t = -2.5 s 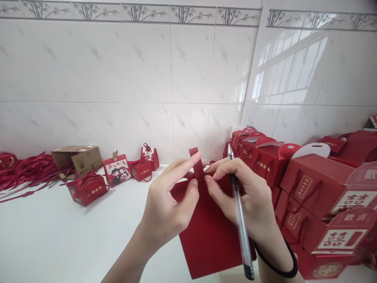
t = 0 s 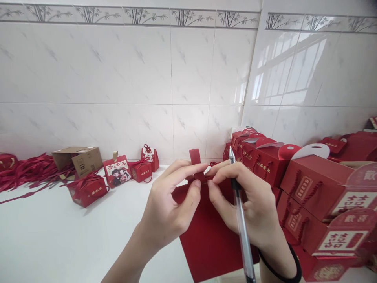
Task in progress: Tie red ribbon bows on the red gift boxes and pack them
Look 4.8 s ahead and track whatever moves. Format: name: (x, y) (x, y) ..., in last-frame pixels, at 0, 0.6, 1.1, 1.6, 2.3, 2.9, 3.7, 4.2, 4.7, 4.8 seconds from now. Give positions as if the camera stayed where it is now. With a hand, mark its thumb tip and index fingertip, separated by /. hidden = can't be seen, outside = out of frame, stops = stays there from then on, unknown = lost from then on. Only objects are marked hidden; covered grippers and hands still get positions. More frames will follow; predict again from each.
red gift box with strap loop: (214, 231) (214, 231) (214, 229) (214, 231) (212, 231) (211, 232) (209, 228) (210, 230) (210, 225) (209, 225)
left hand: (197, 182)/(211, 167) (197, 181)/(210, 167) (198, 179)/(209, 169) (197, 180)/(207, 171) (199, 185)/(204, 165) (199, 187)/(209, 178) (199, 190)/(213, 184) (196, 195)/(213, 179) (198, 188)/(211, 172) (197, 186)/(210, 172)
right hand: (212, 183)/(216, 188) (213, 184)/(216, 189) (213, 185)/(216, 190) (213, 185)/(215, 189) (213, 187)/(218, 193) (213, 190)/(217, 197) (211, 193)/(214, 199) (212, 188)/(217, 195) (212, 181)/(220, 185) (212, 181)/(219, 185)

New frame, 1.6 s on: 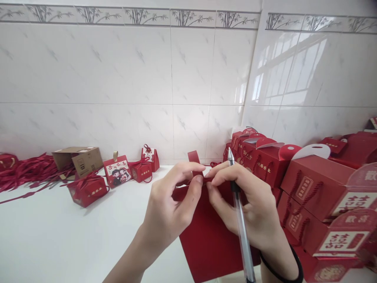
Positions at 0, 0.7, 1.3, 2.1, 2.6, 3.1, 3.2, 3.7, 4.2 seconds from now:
red gift box with strap loop: (214, 231) (212, 231) (211, 232) (209, 229) (210, 231) (210, 226) stops
left hand: (197, 180)/(207, 172) (199, 185)/(204, 166) (199, 188)/(209, 178) (200, 190)/(213, 184) (196, 195)/(213, 179) (198, 188)/(211, 172) (197, 187)/(210, 173) (198, 188)/(207, 178) (198, 189)/(207, 184)
right hand: (214, 185)/(215, 190) (213, 187)/(218, 193) (213, 190)/(217, 197) (211, 194)/(214, 199) (213, 189)/(217, 195) (212, 182)/(220, 186) stops

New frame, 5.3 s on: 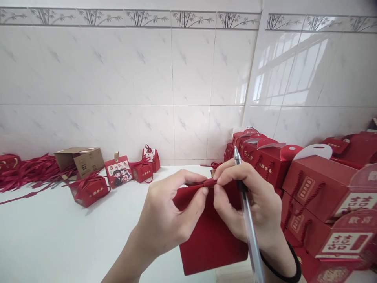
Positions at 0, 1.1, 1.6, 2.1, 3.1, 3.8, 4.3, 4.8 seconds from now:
red gift box with strap loop: (211, 227) (212, 224) (212, 230) (215, 235) (211, 238) (209, 240) (213, 230) (211, 233)
clear pen with black grip: (247, 215) (246, 217) (252, 216) (259, 213) (252, 214) (255, 214) (256, 205) (254, 209)
left hand: (201, 191)/(211, 187) (201, 189)/(207, 179) (200, 185)/(205, 180) (200, 186)/(203, 181) (206, 190)/(209, 201) (210, 192)/(217, 194) (212, 190)/(205, 202) (213, 190)/(212, 200)
right hand: (217, 187)/(221, 187) (216, 190)/(220, 190) (214, 185)/(224, 185) (219, 173)/(234, 181) (211, 179)/(226, 182) (211, 177)/(233, 184) (214, 173)/(233, 179) (210, 177)/(227, 182)

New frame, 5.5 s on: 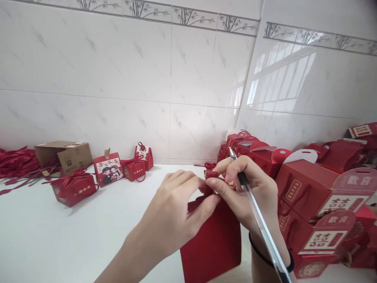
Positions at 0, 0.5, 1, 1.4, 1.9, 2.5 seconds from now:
red gift box with strap loop: (212, 236) (207, 238) (210, 237) (213, 238) (214, 238) (210, 219)
clear pen with black grip: (256, 212) (257, 214) (257, 209) (261, 212) (264, 213) (247, 215)
left hand: (214, 195)/(208, 200) (210, 191)/(208, 199) (209, 192)/(203, 203) (209, 193)/(203, 204) (207, 194)/(199, 208) (196, 180)/(190, 198)
right hand: (210, 179)/(230, 184) (212, 177)/(229, 183) (214, 170)/(236, 180) (217, 169)/(241, 179) (219, 170)/(242, 180) (209, 186)/(223, 188)

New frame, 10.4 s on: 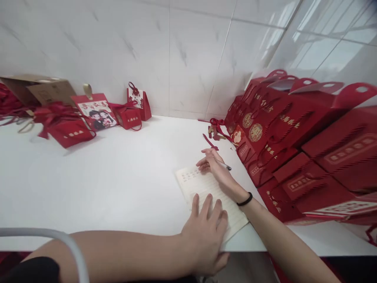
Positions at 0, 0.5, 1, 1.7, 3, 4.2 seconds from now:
small red gift box with ribbon bow: (70, 130) (70, 130) (70, 130) (70, 130) (70, 130) (92, 143)
left hand: (230, 253)/(225, 211) (226, 244)/(226, 215) (223, 232)/(224, 214) (224, 235)/(224, 215) (219, 219)/(219, 210) (86, 138)/(47, 127)
right hand: (205, 153)/(200, 158) (200, 160)/(207, 166) (200, 167)/(208, 173) (203, 165)/(210, 171) (212, 148)/(214, 151) (211, 150)/(211, 155)

